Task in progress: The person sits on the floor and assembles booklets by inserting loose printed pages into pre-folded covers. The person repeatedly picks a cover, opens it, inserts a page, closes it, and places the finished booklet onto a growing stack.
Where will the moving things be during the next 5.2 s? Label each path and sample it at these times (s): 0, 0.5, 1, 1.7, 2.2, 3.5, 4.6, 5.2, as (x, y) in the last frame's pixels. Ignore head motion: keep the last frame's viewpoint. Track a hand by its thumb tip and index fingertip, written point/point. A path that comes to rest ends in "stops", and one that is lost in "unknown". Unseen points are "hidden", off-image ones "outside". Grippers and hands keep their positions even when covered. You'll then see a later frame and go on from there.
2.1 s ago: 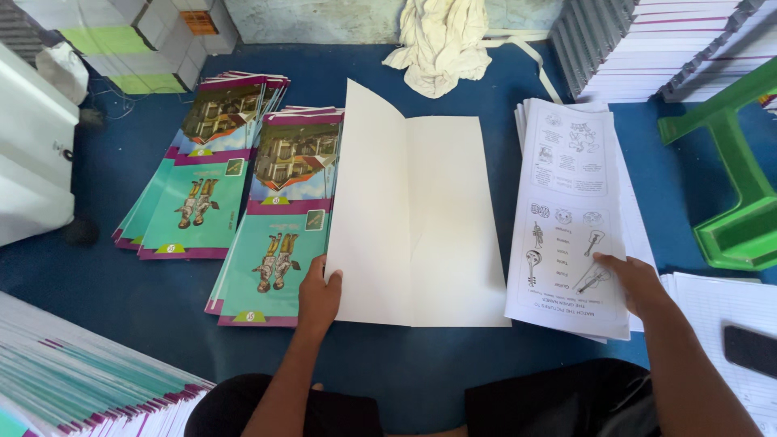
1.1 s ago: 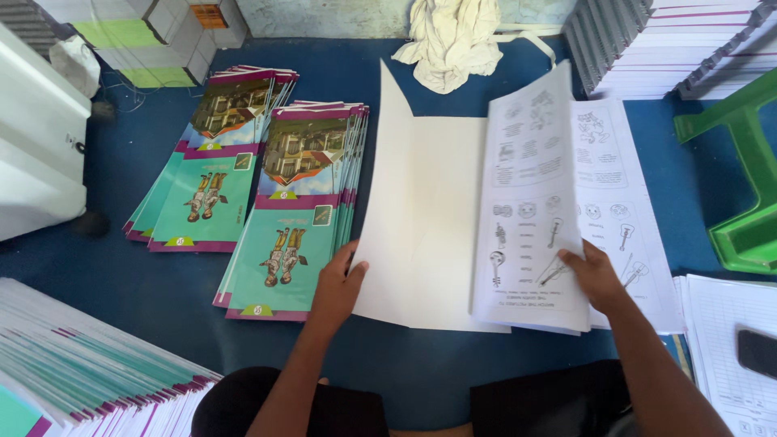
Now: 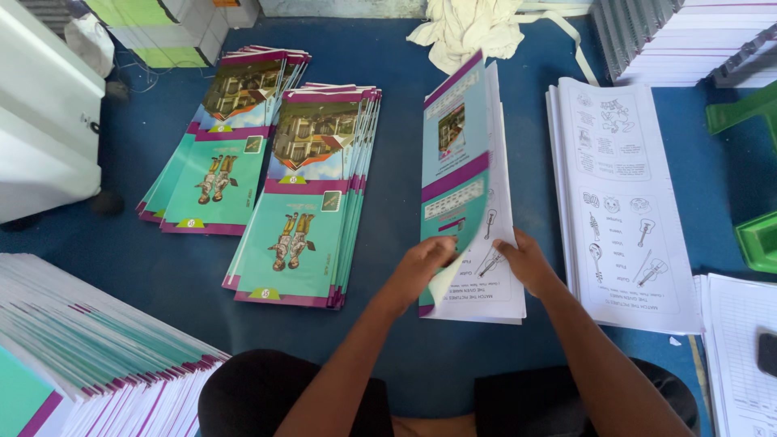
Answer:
teal and purple booklet cover: (455, 188) (473, 191) (474, 192) (471, 198) (473, 204) (445, 197) (488, 144) (509, 142)
left hand: (446, 248)/(451, 245) (422, 265)/(431, 256) (423, 263)/(429, 253) (429, 268)/(433, 259) (430, 273)/(435, 264) (405, 207)/(430, 203) (446, 182)/(444, 171) (453, 187)/(451, 170)
right hand: (495, 243)/(493, 235) (502, 241)/(501, 227) (504, 241)/(503, 227) (504, 249)/(501, 241) (502, 228)/(498, 227) (476, 195)/(476, 158) (527, 159)/(533, 135) (538, 172)/(547, 145)

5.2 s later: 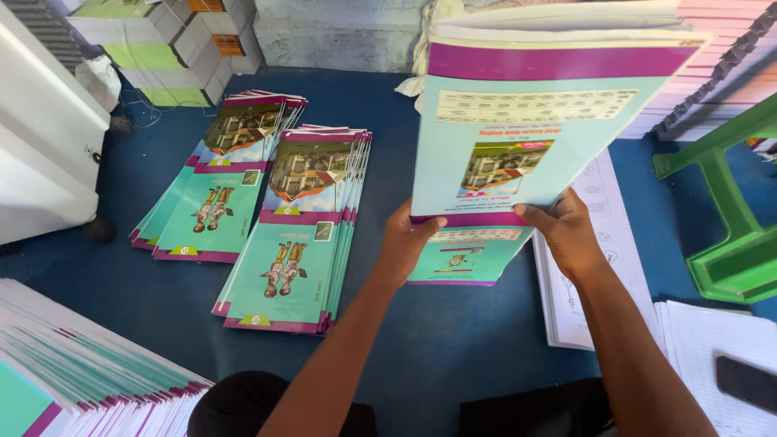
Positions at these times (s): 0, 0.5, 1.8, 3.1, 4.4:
teal and purple booklet cover: (492, 182) (498, 184) (331, 192) outside outside
left hand: (442, 221)/(440, 206) (446, 222)/(451, 215) (258, 186)/(246, 168) outside outside
right hand: (518, 209)/(525, 186) (521, 207)/(529, 179) (410, 276)/(399, 255) outside outside

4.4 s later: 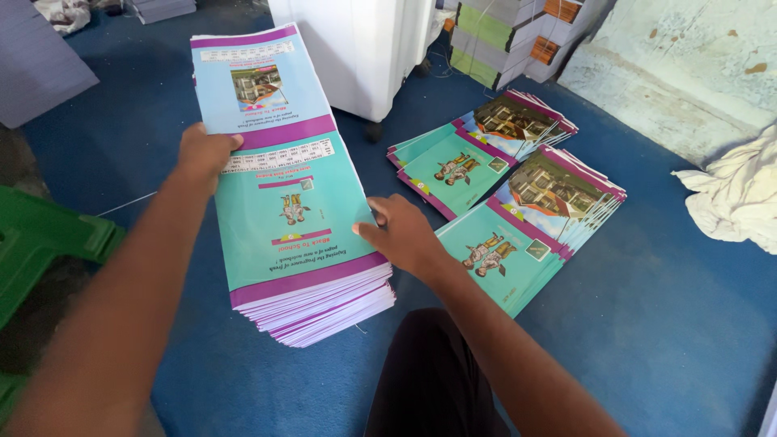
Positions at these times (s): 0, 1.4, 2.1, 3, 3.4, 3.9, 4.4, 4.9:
teal and purple booklet cover: (279, 152) (471, 240) stops
teal and purple booklet cover: (522, 231) (522, 231) (522, 231) (588, 246) (688, 254) outside (713, 336) (733, 344)
left hand: (239, 139)/(230, 130) (485, 154)/(476, 127) (553, 295)/(545, 276) (551, 311)/(557, 290) (603, 304)/(619, 282) (672, 329)/(677, 307) (598, 354)/(597, 332) (599, 381)/(607, 348)
right hand: (356, 228)/(365, 213) (603, 259)/(577, 266) (672, 389)/(655, 400) (671, 415)/(675, 415) (683, 415)/(676, 415) (715, 414)/(682, 412) (678, 436)/(682, 431) outside

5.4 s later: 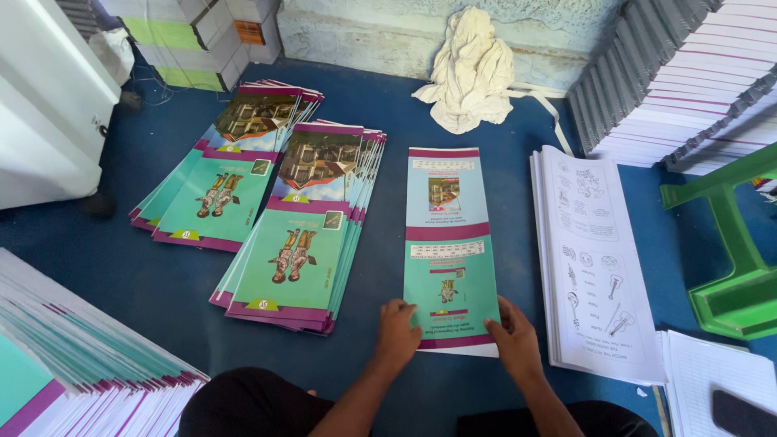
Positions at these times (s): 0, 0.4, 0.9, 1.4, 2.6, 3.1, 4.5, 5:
teal and purple booklet cover: (448, 243) (441, 235) (438, 238) (411, 243) (421, 243) stops
bundle of printed white pages: (592, 259) (592, 259) (592, 259) (592, 259) (592, 259) (598, 258) (571, 258) (566, 257)
left hand: (414, 328)/(413, 306) (432, 289)/(429, 305) (428, 259)/(422, 244) (355, 266)/(354, 235) (348, 268)/(343, 241) stops
right hand: (488, 321)/(493, 297) (462, 312)/(469, 281) (434, 301)/(430, 278) (425, 328)/(437, 303) (547, 304)/(564, 286) (562, 303)/(573, 295) (569, 308)/(629, 325) (575, 311)/(598, 328)

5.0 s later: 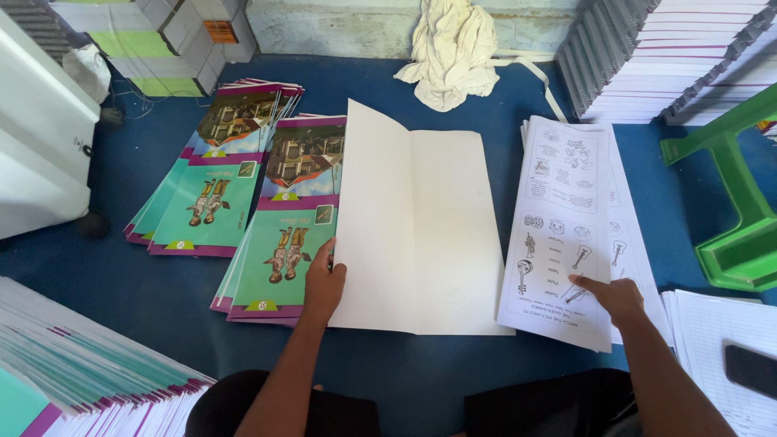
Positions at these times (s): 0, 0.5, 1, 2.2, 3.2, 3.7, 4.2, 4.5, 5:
teal and purple booklet cover: (414, 227) (411, 226) (414, 226) (406, 229) (425, 216) (452, 216) stops
bundle of printed white pages: (561, 228) (557, 227) (558, 227) (475, 220) (467, 228) hidden hidden hidden hidden
left hand: (340, 266)/(333, 239) (339, 266)/(332, 238) (340, 268)/(333, 239) (359, 258)/(358, 230) (414, 270)/(416, 266) (410, 278)/(403, 266) (410, 280)/(401, 258) (411, 278)/(401, 255) (415, 284)/(404, 261)
right hand: (572, 283)/(597, 297) (578, 283)/(590, 288) (580, 277)/(585, 282) (499, 258)/(503, 249) (476, 266)/(478, 257) (486, 266)/(480, 259) (483, 261)/(481, 258) (480, 259)/(476, 256) (488, 254)/(490, 252)

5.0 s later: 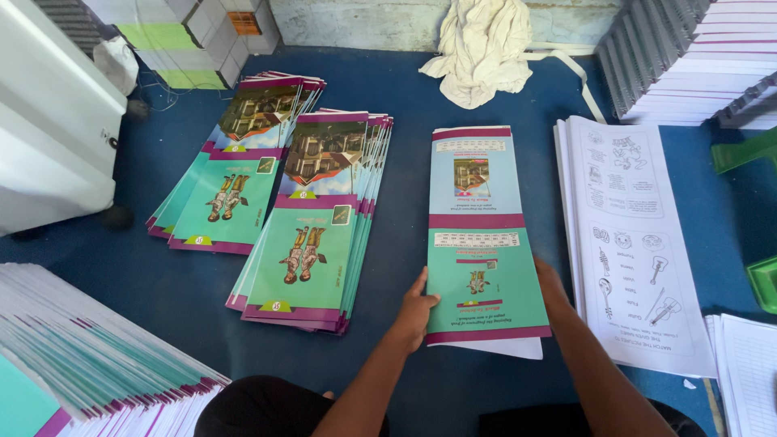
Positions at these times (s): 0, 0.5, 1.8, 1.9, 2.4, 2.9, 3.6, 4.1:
teal and purple booklet cover: (478, 231) (482, 234) (484, 236) (477, 235) (458, 193) (475, 164) (513, 177) (512, 176)
left hand: (435, 297)/(424, 271) (440, 309)/(429, 285) (440, 302)/(444, 295) (440, 296)/(444, 289) (411, 208)/(416, 199) (425, 176)/(422, 160) (454, 200)/(455, 183) (455, 202)/(457, 184)
right hand: (515, 268)/(516, 265) (511, 250)/(515, 239) (512, 249)/(517, 232) (509, 250)/(512, 233) (514, 250)/(511, 233) (532, 222)/(540, 203) (533, 217)/(542, 186) (533, 214)/(540, 188)

